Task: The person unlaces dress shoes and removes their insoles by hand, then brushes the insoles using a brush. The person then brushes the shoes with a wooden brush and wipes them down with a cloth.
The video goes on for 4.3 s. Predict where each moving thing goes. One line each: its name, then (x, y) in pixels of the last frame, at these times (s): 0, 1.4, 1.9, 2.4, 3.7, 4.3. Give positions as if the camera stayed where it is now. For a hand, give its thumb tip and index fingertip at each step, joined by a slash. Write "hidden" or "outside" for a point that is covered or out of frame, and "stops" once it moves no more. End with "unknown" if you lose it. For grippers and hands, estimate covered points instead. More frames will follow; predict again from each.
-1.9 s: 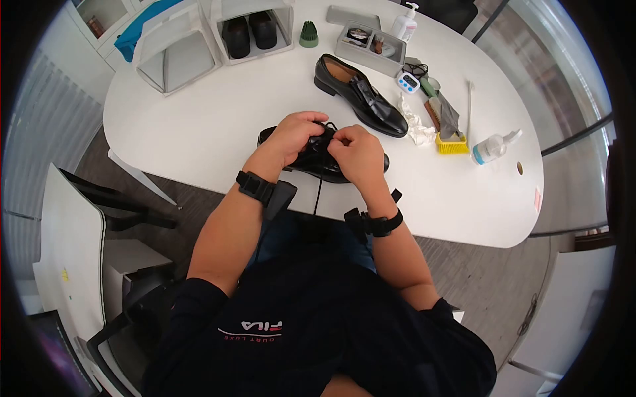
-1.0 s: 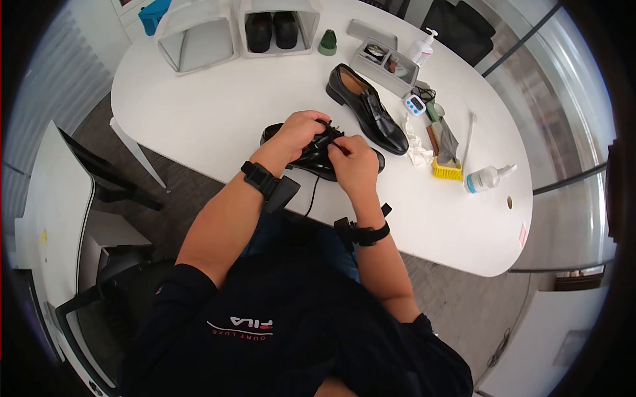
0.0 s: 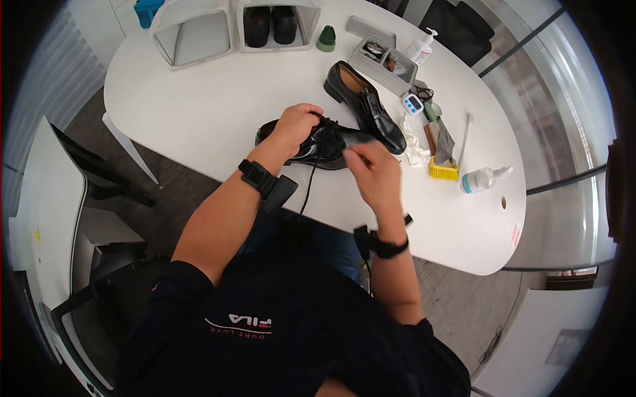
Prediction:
black leather dress shoe: (318, 145) (319, 158) (319, 163) (320, 165) (316, 159) (317, 159)
black shoelace: (328, 142) (339, 141) (339, 145) (345, 145) (338, 152) (337, 148)
left hand: (317, 121)/(324, 114) (320, 136)/(331, 129) (323, 143)/(334, 137) (324, 145)/(335, 141) (326, 134)/(332, 130) (325, 136)/(331, 130)
right hand: (349, 155)/(352, 151) (368, 125)/(370, 122) (363, 116)/(362, 119) (370, 127)/(377, 123) (342, 154)/(343, 155) (343, 153)/(345, 153)

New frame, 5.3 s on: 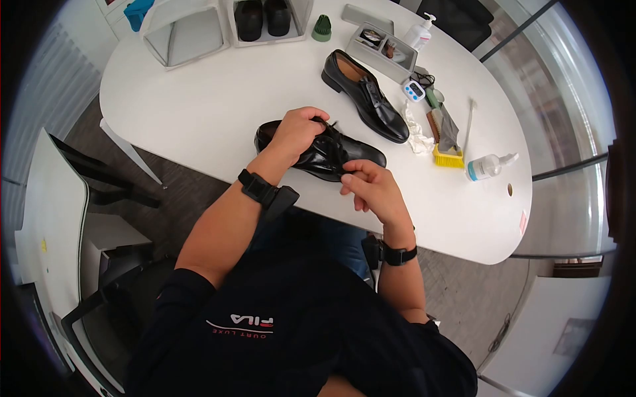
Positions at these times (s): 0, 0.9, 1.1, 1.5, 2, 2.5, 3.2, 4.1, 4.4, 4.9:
black shoelace: (338, 155) (339, 170) (337, 157) (336, 154) (339, 154) (336, 150) (339, 153) (341, 137) (342, 139) (349, 134)
right hand: (345, 175)/(344, 171) (350, 248)/(339, 243) (362, 186)/(358, 182) (345, 147)/(348, 148) (348, 144)/(346, 149) (337, 141)/(340, 148) (350, 136)/(352, 143) (358, 118)/(365, 111) (352, 121)/(349, 121) (441, 105)/(426, 85)

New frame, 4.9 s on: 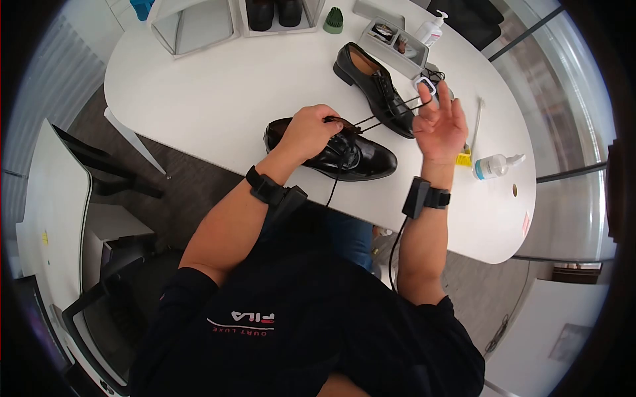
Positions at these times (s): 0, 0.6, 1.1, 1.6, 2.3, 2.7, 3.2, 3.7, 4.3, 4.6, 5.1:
black leather dress shoe: (331, 152) (332, 157) (327, 146) (327, 144) (325, 133) (318, 126) (307, 115) (291, 105) (272, 74) (273, 69) (264, 70)
black leather dress shoe: (375, 89) (375, 89) (375, 89) (375, 89) (375, 89) (375, 89) (375, 89) (375, 89) (375, 89) (370, 78) (344, 86)
black shoelace: (363, 127) (368, 129) (347, 136) (352, 138) (365, 154) (394, 179) (537, 271) (550, 147) (430, 155) (445, 154) (445, 154)
tan insole with blue underside: (361, 64) (361, 64) (361, 64) (361, 64) (361, 64) (361, 64) (361, 64) (361, 64) (361, 64) (364, 65) (330, 73)
tan insole with blue underside: hidden hidden hidden hidden hidden hidden hidden hidden hidden (257, 68) (245, 77)
left hand: (338, 126)/(335, 122) (343, 134)/(342, 130) (336, 119)/(334, 116) (335, 117)/(333, 114) (327, 108)/(327, 104) (319, 98)/(319, 96) (307, 87)/(304, 86) (288, 84)/(282, 71) (270, 75)/(254, 49) (262, 97)/(258, 71) (252, 109)/(245, 100)
right hand: (455, 103)/(440, 82) (428, 96)/(433, 89) (351, 136)/(353, 139) (358, 136)/(357, 139) (378, 169)/(375, 163) (440, 234)/(441, 232) (566, 292)/(564, 295) (602, 174)/(600, 169) (460, 133)/(457, 129) (381, 88)/(385, 82) (362, 87)/(358, 86)

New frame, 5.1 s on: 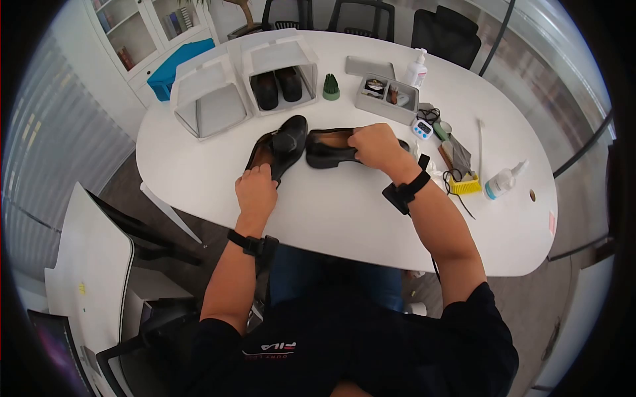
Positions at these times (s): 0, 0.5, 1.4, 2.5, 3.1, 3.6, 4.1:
black leather dress shoe: (350, 148) (329, 159) (314, 175) (321, 162) (325, 162) (330, 168) (324, 167)
tan insole with blue underside: (335, 141) (327, 168) (317, 191) hidden hidden (316, 182) (314, 189)
left hand: (273, 184)/(267, 177) (314, 173)/(310, 167) (311, 198)/(317, 192) (327, 173)/(323, 172) (320, 157)/(322, 158) (316, 166)/(315, 165) (313, 199)/(303, 184)
right hand: (361, 149)/(358, 149) (353, 161)/(347, 157) (351, 181)/(344, 178) (364, 171)/(360, 169) (363, 171)/(359, 170) (364, 173)/(358, 172) (320, 183)/(320, 182)

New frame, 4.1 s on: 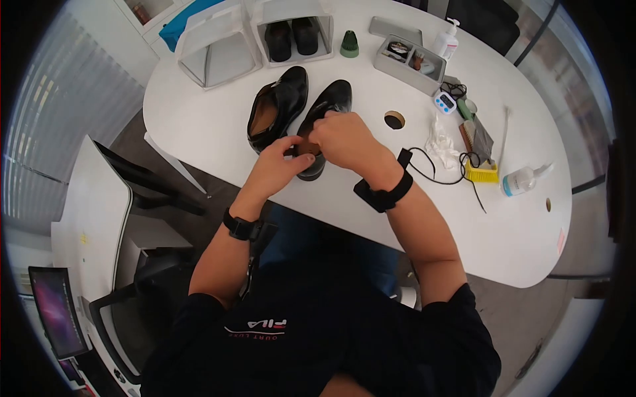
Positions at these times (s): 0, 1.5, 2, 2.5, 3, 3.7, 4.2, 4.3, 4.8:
black leather dress shoe: (324, 124) (316, 129) (312, 129) (313, 131) (313, 132) (317, 133) stops
tan insole with blue underside: (310, 147) hidden hidden (320, 158) (322, 160) (319, 162) (323, 161) stops
left hand: (308, 158)/(301, 141) (321, 186)/(303, 145) (321, 186)/(303, 146) (322, 190)/(302, 150) (322, 193)/(304, 154) stops
right hand: (317, 141)/(317, 140) (323, 154)/(327, 153) (317, 148)/(319, 147) (316, 155)/(324, 151) (320, 155)/(318, 154) (317, 158)/(317, 158) (319, 157)/(320, 154) (317, 155)/(315, 151) (319, 151)/(320, 149)

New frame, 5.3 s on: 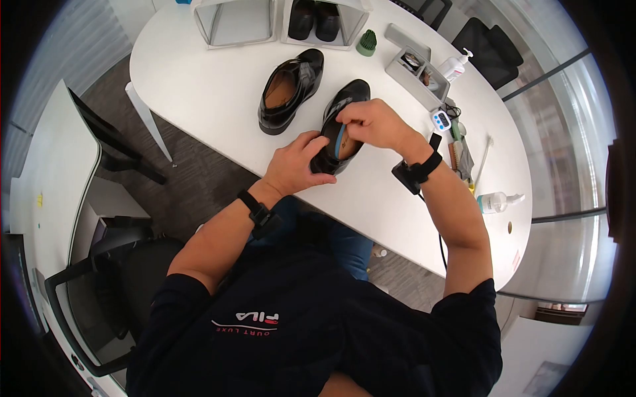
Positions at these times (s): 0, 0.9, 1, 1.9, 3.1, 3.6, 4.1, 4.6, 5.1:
black leather dress shoe: (291, 90) (291, 90) (291, 90) (293, 85) (295, 92) (294, 92) (293, 94) (280, 105) (298, 82)
black leather dress shoe: (341, 125) (342, 109) (343, 106) (347, 90) stops
tan insole with blue underside: (345, 142) (402, 123) (419, 109) (403, 135) stops
tan insole with blue underside: (281, 92) (281, 92) (281, 92) hidden (266, 107) (268, 104) (270, 95) (281, 83) (274, 112)
left hand: (333, 181)/(324, 140) (343, 163)/(334, 125) (341, 151)/(332, 116) (280, 95)/(278, 93) (281, 90)/(273, 83) (270, 96)/(260, 88) (262, 83)/(256, 86) (261, 75)/(259, 81) (282, 152)/(277, 133)
right hand: (355, 126)/(346, 124) (449, 126)/(453, 110) (485, 142)/(494, 130) (341, 136)/(343, 133) (258, 135)/(276, 119) (260, 136)/(277, 121) (261, 135)/(278, 121) (281, 94)/(288, 89) (262, 156)/(265, 141)

